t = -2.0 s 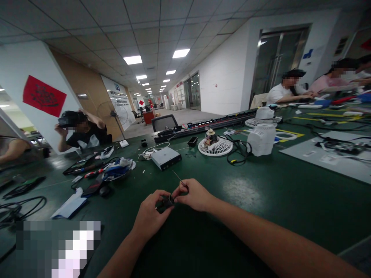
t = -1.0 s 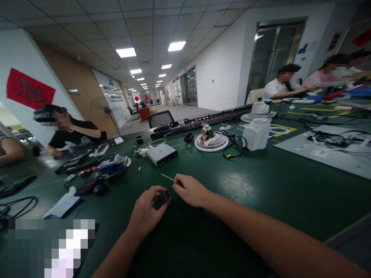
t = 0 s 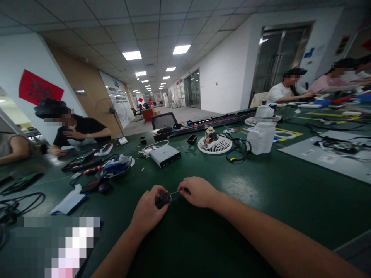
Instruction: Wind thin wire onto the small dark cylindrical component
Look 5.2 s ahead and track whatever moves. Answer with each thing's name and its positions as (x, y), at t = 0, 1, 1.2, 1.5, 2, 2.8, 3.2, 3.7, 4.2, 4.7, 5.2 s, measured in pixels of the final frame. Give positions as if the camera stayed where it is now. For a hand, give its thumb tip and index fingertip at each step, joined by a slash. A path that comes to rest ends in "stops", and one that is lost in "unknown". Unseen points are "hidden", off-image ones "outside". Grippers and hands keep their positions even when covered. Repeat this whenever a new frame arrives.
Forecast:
small dark cylindrical component: (163, 200) (166, 197) (166, 200) (168, 202) (167, 202) (168, 202) (168, 201) (157, 194) (162, 198) stops
thin screwdriver: (180, 192) (173, 187) (175, 189) (178, 186) (176, 190) (176, 189) (175, 191) (180, 185) (180, 189) (182, 193) (182, 189)
left hand: (166, 202)/(167, 193) (170, 201)/(163, 180) (171, 203)/(165, 184) (172, 206)/(170, 188) (173, 205)/(169, 189) (173, 205)/(171, 194) (173, 204)/(171, 196) (163, 195)/(158, 188) (166, 200)/(164, 191) (167, 203)/(167, 194) (166, 203)/(168, 194)
right hand: (183, 192)/(180, 193) (172, 191)/(171, 194) (173, 196)/(174, 193) (174, 201)/(175, 194) (173, 204)/(174, 194) (174, 202)/(175, 195) (172, 203)/(175, 196) (184, 187)/(182, 187) (184, 189)/(180, 190) (186, 192)/(183, 194) (186, 190)/(183, 192)

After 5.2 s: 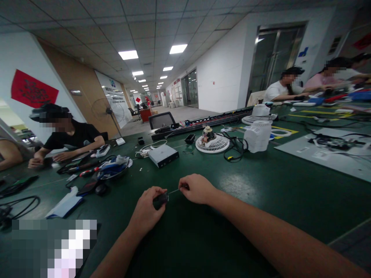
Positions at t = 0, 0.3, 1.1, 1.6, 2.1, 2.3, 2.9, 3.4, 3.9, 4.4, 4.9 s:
small dark cylindrical component: (161, 200) (162, 201) (156, 192) (165, 200) (166, 201) (167, 204) (161, 196) (161, 199) (162, 199) (159, 197) (158, 196)
thin screwdriver: (180, 189) (180, 190) (178, 179) (180, 177) (181, 177) (180, 178) (179, 185) (177, 190) (180, 195) (186, 178) (178, 182)
left hand: (164, 204)/(166, 195) (164, 204)/(167, 195) (158, 193)/(157, 184) (169, 204)/(167, 185) (170, 205)/(169, 187) (171, 208)/(172, 190) (163, 199)/(162, 185) (165, 201)/(163, 189) (166, 203)/(166, 190) (161, 201)/(163, 187) (163, 198)/(162, 186)
right hand: (183, 190)/(180, 192) (182, 191)/(180, 193) (177, 191)/(178, 190) (172, 195)/(183, 189) (174, 197)/(184, 190) (175, 199)/(182, 192) (179, 186)/(178, 188) (179, 191)/(175, 192) (180, 196)/(181, 198) (185, 184)/(188, 185) (177, 189)/(181, 191)

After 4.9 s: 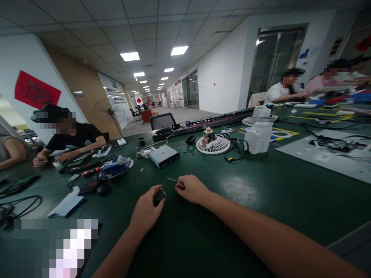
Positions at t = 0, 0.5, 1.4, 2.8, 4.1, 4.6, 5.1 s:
small dark cylindrical component: (159, 197) (163, 200) (160, 196) (154, 195) (165, 202) (162, 199) (160, 198)
thin screwdriver: (178, 182) (180, 180) (177, 184) (178, 196) (173, 190) (178, 186) (177, 190)
left hand: (163, 198)/(163, 186) (168, 203)/(167, 188) (163, 199)/(162, 187) (157, 195)/(156, 185) (171, 206)/(167, 190) (167, 202)/(168, 195) (164, 202)/(164, 197)
right hand: (177, 189)/(181, 191) (174, 194)/(180, 192) (178, 185)/(178, 189) (177, 215)/(179, 204) (172, 198)/(173, 195) (178, 188)/(176, 186) (181, 192)/(178, 192)

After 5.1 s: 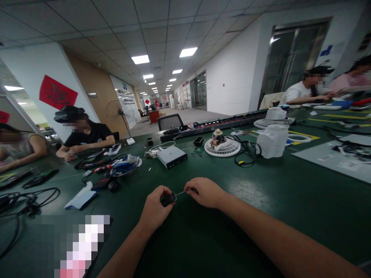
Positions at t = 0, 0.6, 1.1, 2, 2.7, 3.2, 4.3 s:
thin screwdriver: (185, 192) (187, 194) (187, 192) (193, 179) (187, 185) (182, 187) (182, 191)
small dark round cap: hidden hidden hidden (189, 186) (183, 191) (178, 195) hidden
left hand: (172, 203)/(172, 198) (173, 204)/(173, 198) (174, 204)/(175, 199) (172, 200)/(171, 194) (175, 203)/(174, 188) (179, 204)/(174, 192) (177, 204)/(170, 205)
right hand: (189, 194)/(186, 194) (190, 194)/(186, 195) (190, 194)/(187, 195) (195, 180)/(195, 182) (185, 190)/(183, 186) (179, 195)/(179, 194) (181, 198)/(182, 196)

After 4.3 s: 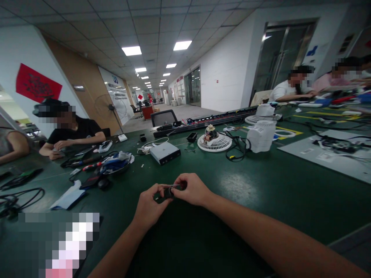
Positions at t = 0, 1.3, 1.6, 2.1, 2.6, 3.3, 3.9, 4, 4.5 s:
right hand: (173, 192)/(174, 190) (172, 197)/(173, 192) (171, 196)/(174, 192) (177, 181)/(175, 179) (181, 185)/(178, 185) (181, 188)/(180, 188) stops

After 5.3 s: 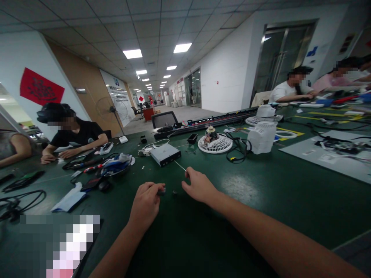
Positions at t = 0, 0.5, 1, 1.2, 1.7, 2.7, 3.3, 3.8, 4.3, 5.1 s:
small dark cylindrical component: (159, 191) (161, 194) (164, 200) (165, 197) (169, 198) (162, 197) (162, 198) (163, 199) (165, 200) (165, 202)
thin screwdriver: (185, 171) (179, 178) (181, 180) (182, 178) (181, 179) (178, 190) (179, 191) (178, 191) (183, 178) (178, 183)
left hand: (155, 197)/(164, 191) (163, 196)/(164, 187) (170, 201)/(169, 191) (169, 201)/(169, 193) (168, 203)/(170, 198) (162, 202)/(165, 193) (165, 202)/(166, 192) (165, 203)/(168, 193) (167, 203)/(170, 193) (169, 204)/(166, 202)
right hand: (183, 182)/(185, 178) (175, 194)/(184, 188) (176, 192)/(187, 189) (175, 194)/(186, 191) (173, 198)/(183, 191) (180, 191)/(175, 191) (181, 192)/(176, 193) (180, 191)/(175, 192) (183, 184)/(183, 186) (174, 199)/(176, 196)

